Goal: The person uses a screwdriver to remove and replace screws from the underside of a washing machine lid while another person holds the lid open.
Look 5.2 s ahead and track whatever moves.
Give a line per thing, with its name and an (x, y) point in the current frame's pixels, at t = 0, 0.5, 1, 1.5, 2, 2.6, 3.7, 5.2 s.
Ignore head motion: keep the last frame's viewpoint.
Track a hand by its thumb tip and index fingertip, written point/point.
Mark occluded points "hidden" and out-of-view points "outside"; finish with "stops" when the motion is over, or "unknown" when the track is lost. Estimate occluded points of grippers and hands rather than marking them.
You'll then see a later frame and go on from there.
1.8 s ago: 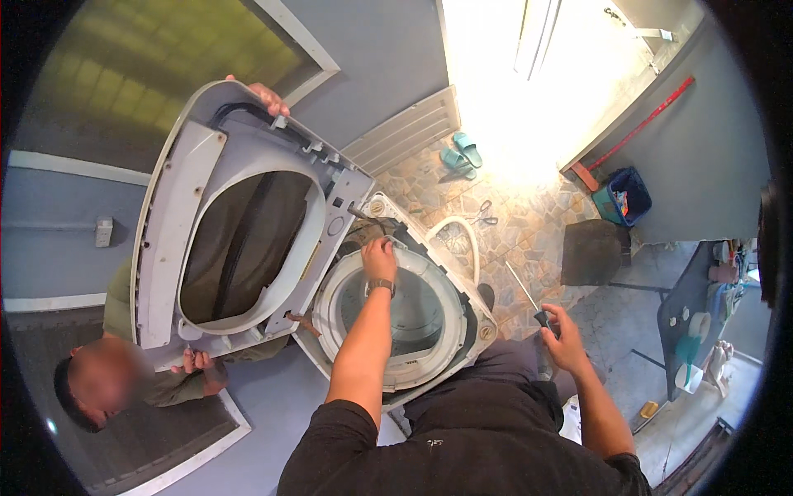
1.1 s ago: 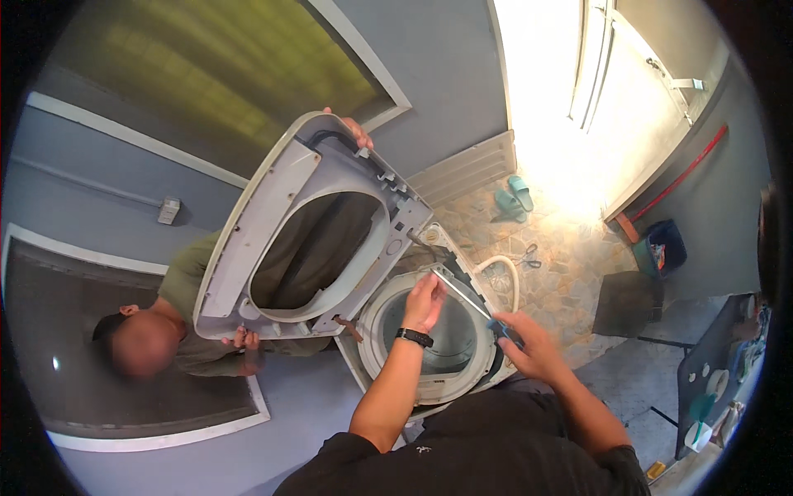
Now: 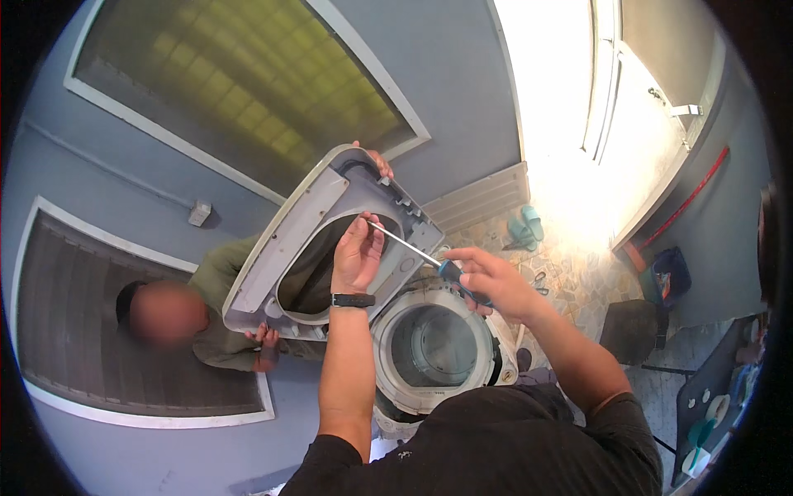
blue and black screwdriver: (435, 263) (406, 228) (404, 230) (399, 220) (392, 222) (390, 220) (390, 217) (401, 218)
small metal screw: (364, 218) (349, 183) (348, 182) (348, 180) (352, 180) (353, 178) stops
left hand: (359, 221)/(366, 215) (348, 187)/(356, 180) (345, 187)/(353, 183) (345, 186)/(353, 178) (358, 190)/(363, 183) (363, 184)/(366, 180) (366, 189)/(352, 191) (339, 200)/(311, 179)
right hand: (465, 279)/(449, 258) (424, 250)/(423, 224) (422, 255)/(421, 229) (421, 245)/(419, 218) (411, 247)/(409, 217) (419, 249)/(416, 222) (423, 245)/(421, 215) (426, 230)/(423, 212)

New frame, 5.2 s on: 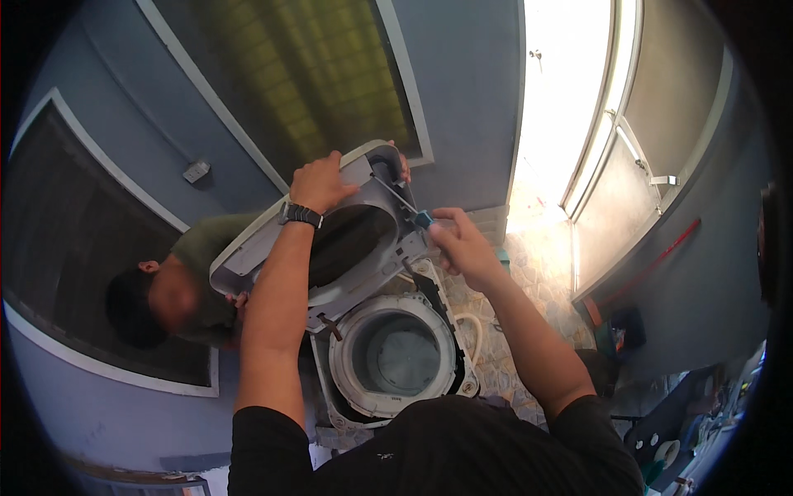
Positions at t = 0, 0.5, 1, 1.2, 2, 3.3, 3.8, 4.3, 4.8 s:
blue and black screwdriver: (415, 212) (460, 265) (521, 351) (515, 336) (494, 336) (409, 285) (396, 265) (385, 247) (384, 238)
small metal screw: hidden hidden hidden hidden hidden (357, 232) (353, 211) (346, 196) (345, 194)
left hand: (356, 188)/(335, 163) (404, 269)/(406, 258) (425, 309)/(422, 304) (425, 310)/(422, 306) (424, 306)/(422, 304) (348, 233)/(356, 224) (347, 211)/(354, 205) (343, 196)/(351, 191) (345, 198)/(354, 192)
right hand: (436, 227)/(433, 212) (475, 294)/(478, 273) (523, 374)/(530, 359) (519, 358)/(526, 342) (500, 359)/(506, 342) (429, 320)/(429, 292) (412, 293)/(414, 271) (400, 275)/(404, 254) (399, 261)/(403, 237)

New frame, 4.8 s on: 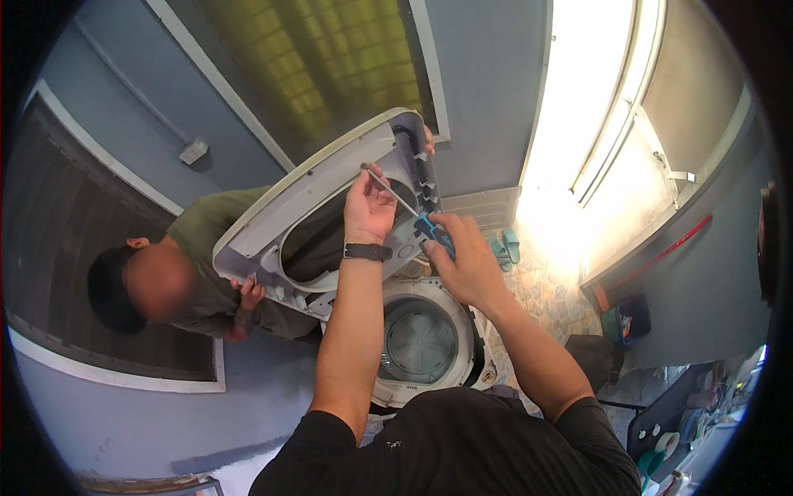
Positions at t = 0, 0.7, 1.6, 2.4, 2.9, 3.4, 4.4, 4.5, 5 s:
blue and black screwdriver: (416, 217) (412, 220) (414, 215) (412, 221) (416, 219) (416, 221) (536, 342) (537, 332) (533, 333)
left hand: (364, 172)/(375, 166) (380, 179)/(386, 176) (383, 177)/(392, 174) (356, 178)/(338, 152) (356, 179)/(337, 153) (355, 175)/(340, 145) (440, 289)/(438, 286) stops
right hand: (434, 243)/(437, 217) (429, 250)/(434, 233) (437, 255)/(445, 227) (434, 250)/(443, 218) (442, 237)/(440, 221) (439, 239)/(431, 228) (540, 364)/(546, 353) (540, 354)/(546, 342) (536, 355)/(542, 342)

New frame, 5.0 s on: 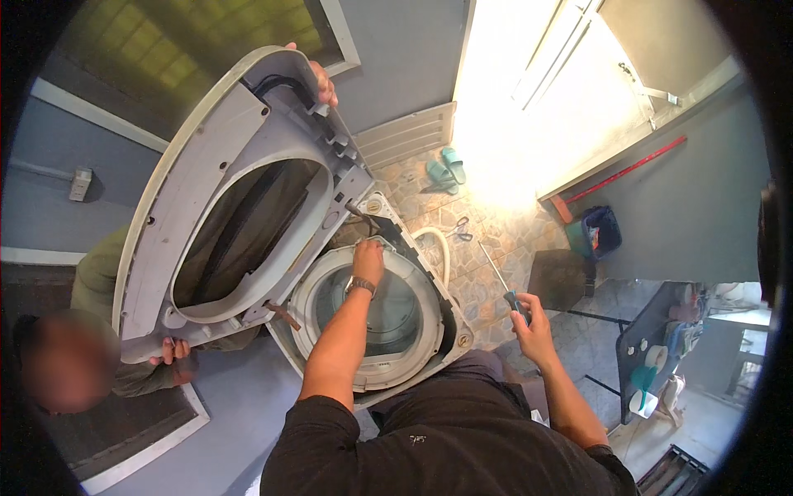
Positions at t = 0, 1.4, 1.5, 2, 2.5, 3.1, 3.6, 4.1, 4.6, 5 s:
blue and black screwdriver: (507, 289) (502, 281) (503, 282) (434, 300) (271, 382) (237, 391) (239, 388) (234, 396) (224, 395) (226, 385)
small metal screw: hidden hidden hidden (348, 258) (198, 315) (172, 316) (175, 315) (176, 311) (169, 302) (169, 300)
left hand: (380, 249)/(378, 245) (386, 242)/(383, 243) (385, 241)/(381, 243) (345, 268)/(349, 261) (187, 319)/(192, 315) (166, 321)/(170, 315) (167, 317)/(173, 314) (168, 312)/(174, 311) (165, 307)/(171, 303) (168, 308)/(177, 300)
right hand: (515, 314)/(519, 298) (511, 308)/(515, 291) (512, 308)/(515, 291) (463, 333)/(459, 309) (313, 413)/(294, 390) (276, 420)/(256, 401) (280, 422)/(259, 406) (266, 427)/(253, 406) (257, 425)/(243, 404) (252, 411)/(246, 385)

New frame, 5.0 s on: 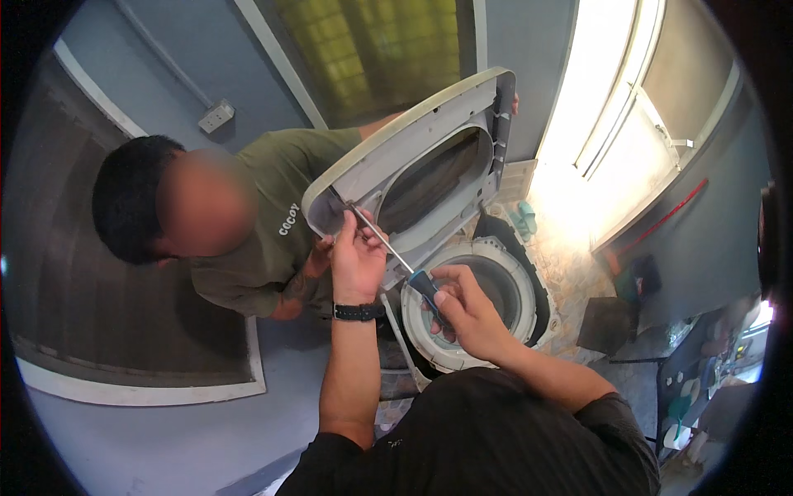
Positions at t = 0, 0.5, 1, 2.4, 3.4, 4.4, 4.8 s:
blue and black screwdriver: (413, 273) (409, 270) (406, 270) (401, 267) (403, 273) (557, 235) (578, 222)
small metal screw: hidden hidden hidden hidden hidden (485, 170) (509, 159)
left hand: (346, 213)/(359, 209) (363, 216)/(372, 214) (363, 217)/(376, 220) (360, 260)/(367, 248) (304, 213)/(295, 189) (483, 170)/(484, 164) (502, 150)/(506, 148)
right hand: (437, 298)/(433, 277) (431, 313)/(435, 278) (434, 313)/(427, 288) (427, 288)/(417, 282) (424, 283)/(418, 288) (573, 268)/(567, 247) (593, 253)/(588, 233)

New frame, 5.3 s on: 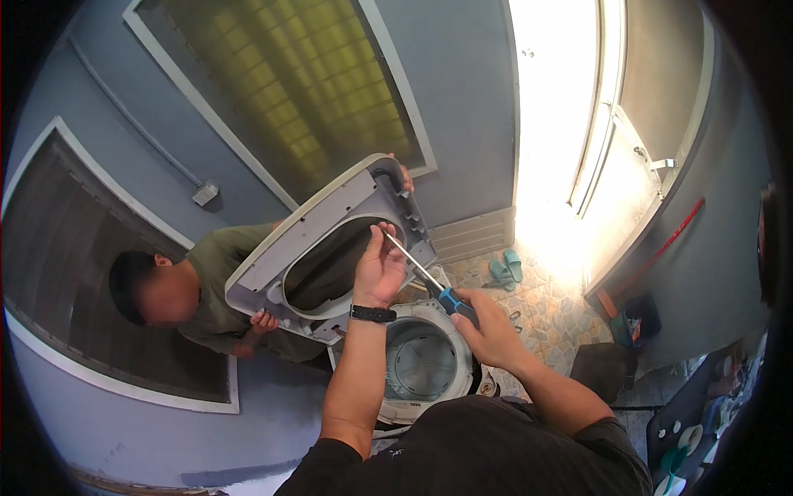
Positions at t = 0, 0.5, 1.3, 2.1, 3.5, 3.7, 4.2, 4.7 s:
blue and black screwdriver: (440, 288) (435, 274) (401, 239) (390, 231) (380, 233) (386, 229) (386, 226) (383, 220)
small metal screw: (383, 231) (372, 221) (351, 191) (349, 190) (330, 191) stops
left hand: (373, 228)/(382, 225) (363, 220)/(371, 218) (346, 192)/(354, 186) (344, 190)/(351, 184) (366, 199)/(375, 199) (365, 198)/(371, 202) (366, 200)/(370, 203) (299, 199)/(305, 185)
right hand: (456, 318)/(460, 295) (452, 297)/(448, 285) (415, 262)/(419, 243) (403, 257)/(408, 228) (398, 258)/(403, 225) (406, 262)/(411, 236) (405, 254)/(411, 233) (400, 246)/(404, 223)

